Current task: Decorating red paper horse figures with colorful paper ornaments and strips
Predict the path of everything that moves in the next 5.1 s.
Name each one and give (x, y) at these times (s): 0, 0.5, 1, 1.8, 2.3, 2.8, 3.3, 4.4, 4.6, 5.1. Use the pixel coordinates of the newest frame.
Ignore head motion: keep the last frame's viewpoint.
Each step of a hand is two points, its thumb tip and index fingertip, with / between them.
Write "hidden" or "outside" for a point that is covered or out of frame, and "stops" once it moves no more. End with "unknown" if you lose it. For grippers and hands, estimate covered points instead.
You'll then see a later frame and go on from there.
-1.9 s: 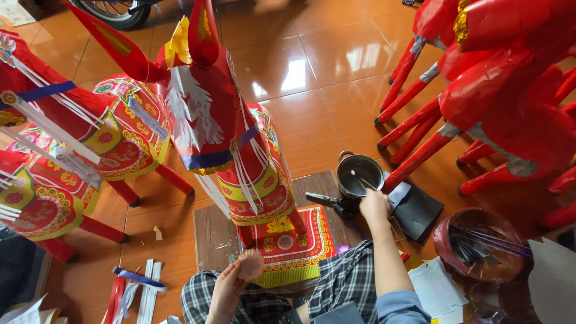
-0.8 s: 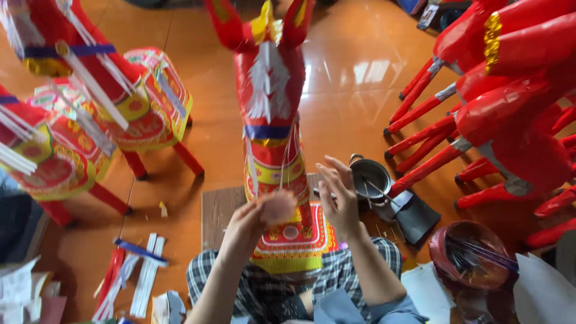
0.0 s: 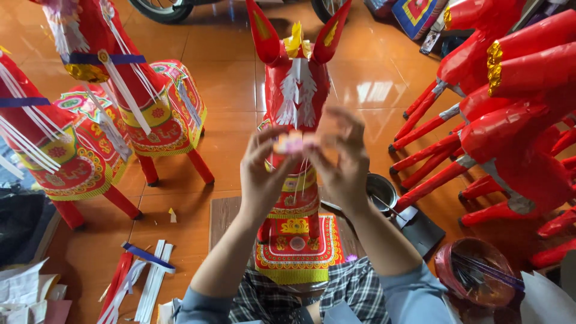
pink paper flower ornament: (293, 143) (294, 58) (301, 58) (299, 62) (298, 62) (299, 66) (299, 60) (298, 68) stops
left hand: (302, 153)/(294, 142) (297, 66)/(250, 40) (304, 63)/(266, 35) (297, 65)/(255, 34) (296, 59)/(261, 30) (269, 62)/(248, 39) (298, 64)/(267, 41) (284, 76)/(262, 46) (279, 77)/(261, 51) (283, 112)/(253, 75)
right hand: (302, 147)/(315, 146) (305, 60)/(314, 69) (308, 59)/(354, 34) (310, 65)/(336, 34) (328, 77)/(317, 54) (336, 90)/(324, 81) (318, 81)/(306, 65) (325, 103)/(314, 84) (330, 101)/(320, 85) (332, 130)/(319, 131)

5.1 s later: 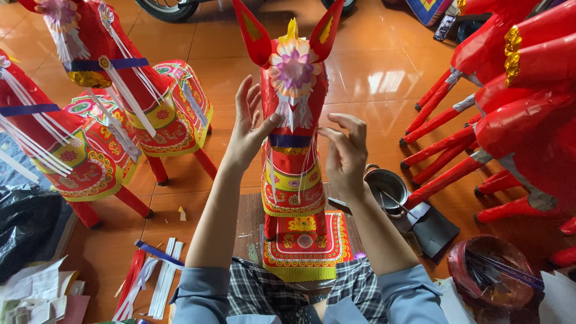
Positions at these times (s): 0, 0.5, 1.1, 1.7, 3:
decorated red paper horse: (292, 157) (292, 157) (290, 166) (292, 167) (253, 83)
left hand: (280, 114)/(249, 76) (259, 143)/(277, 123) (269, 164)/(263, 130) (254, 151)/(263, 123) (256, 221)/(255, 224)
right hand: (332, 131)/(318, 133) (348, 155)/(338, 149) (336, 212)/(329, 205) (325, 225)/(320, 218) (261, 145)/(259, 153)

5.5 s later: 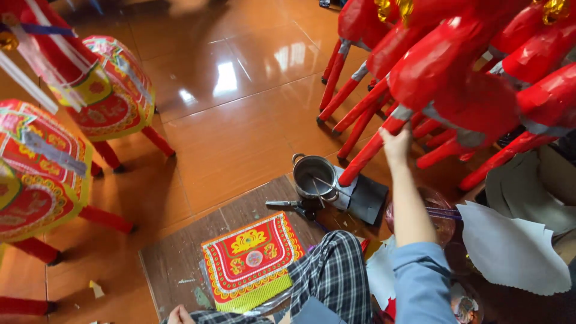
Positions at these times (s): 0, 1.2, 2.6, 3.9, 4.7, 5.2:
plain red paper horse: (445, 81) (138, 286) (191, 215) (177, 230) (167, 230) (169, 233)
thin glue brush: (328, 184) (328, 184) (326, 186) (282, 178) (175, 236) (167, 220)
left hand: (182, 296)/(179, 294) (209, 302)/(188, 292) (211, 301)/(194, 299) (210, 300)/(198, 297) (206, 301)/(194, 299) (206, 302)/(192, 295)
right hand: (381, 126)/(401, 113) (189, 308)/(187, 268) (321, 200)/(318, 190) (293, 221)/(284, 217) (209, 268)/(200, 257) (207, 255)/(199, 244)

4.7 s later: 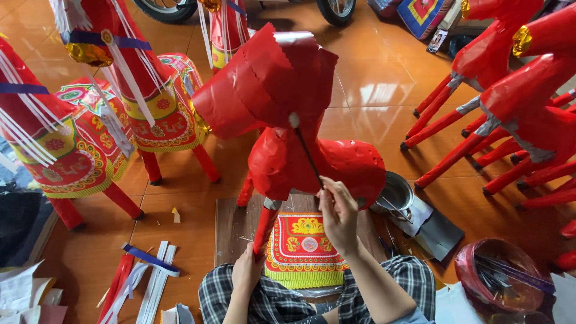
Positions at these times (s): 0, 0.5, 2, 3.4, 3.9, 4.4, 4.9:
plain red paper horse: (297, 153) (295, 158) (303, 155) (306, 150) (308, 160) stops
thin glue brush: (308, 155) (311, 137) (295, 211) (391, 195) (381, 210) (396, 213) (396, 213)
left hand: (266, 255)/(256, 250) (266, 256)/(256, 246) (269, 257)/(259, 248) (264, 265)/(245, 241) (320, 280)/(316, 272) (338, 310)/(333, 308) (311, 290)/(302, 270)
right hand: (323, 192)/(319, 180) (327, 179)/(327, 166) (296, 232)/(298, 234) (394, 212)/(389, 214) (384, 221)/(383, 214) (413, 211)/(414, 202) (340, 258)/(332, 247)

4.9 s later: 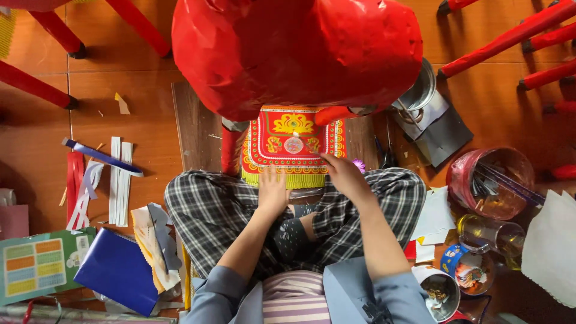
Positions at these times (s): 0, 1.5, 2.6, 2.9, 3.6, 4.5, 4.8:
stack of gray paper cutouts: (162, 227) (162, 227) (162, 227) (162, 227) (162, 227) (123, 243) (209, 197)
left hand: (291, 191)/(284, 171) (237, 187)/(238, 180) (196, 187)/(197, 182) (196, 190)/(197, 186) (112, 248)/(104, 247) (122, 240)/(115, 246) (216, 214)/(220, 212)
right hand: (326, 169)/(320, 155) (410, 126)/(408, 120) (279, 180)/(262, 176) (293, 178)/(274, 180) (379, 126)/(396, 105) (296, 186)/(301, 191) (238, 270)/(230, 268)

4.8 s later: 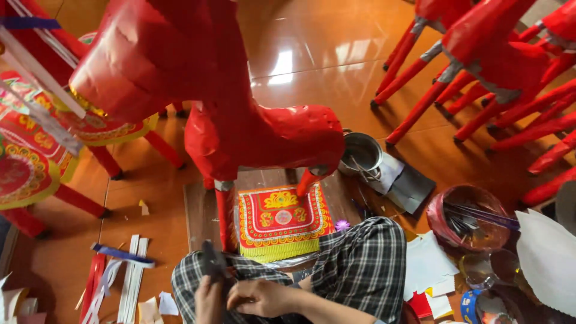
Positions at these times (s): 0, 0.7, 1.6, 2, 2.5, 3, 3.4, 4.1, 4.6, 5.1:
stack of gray paper cutouts: (212, 265) (245, 259) (163, 255) (177, 245) stops
single pale gray paper cutout: hidden hidden (284, 247) (287, 241) (292, 230) (293, 231) (294, 229) (292, 211) (291, 214) (286, 213)
left hand: (219, 282)/(223, 279) (257, 272)/(253, 261) (166, 267)/(141, 261) (277, 236)/(282, 239) (287, 215)/(282, 215) (289, 224)/(284, 211) (290, 227)/(297, 208) (297, 213)/(291, 199) (296, 213)/(290, 195) (276, 250)/(267, 228)
right hand: (237, 311)/(229, 309) (258, 286)/(263, 289) (284, 262)/(288, 261) (277, 239)/(284, 236) (296, 234)/(300, 225) (294, 225)/(298, 217) (292, 223)/(298, 215) (290, 221)/(290, 223) (290, 235)/(292, 240) (286, 233)/(287, 237)

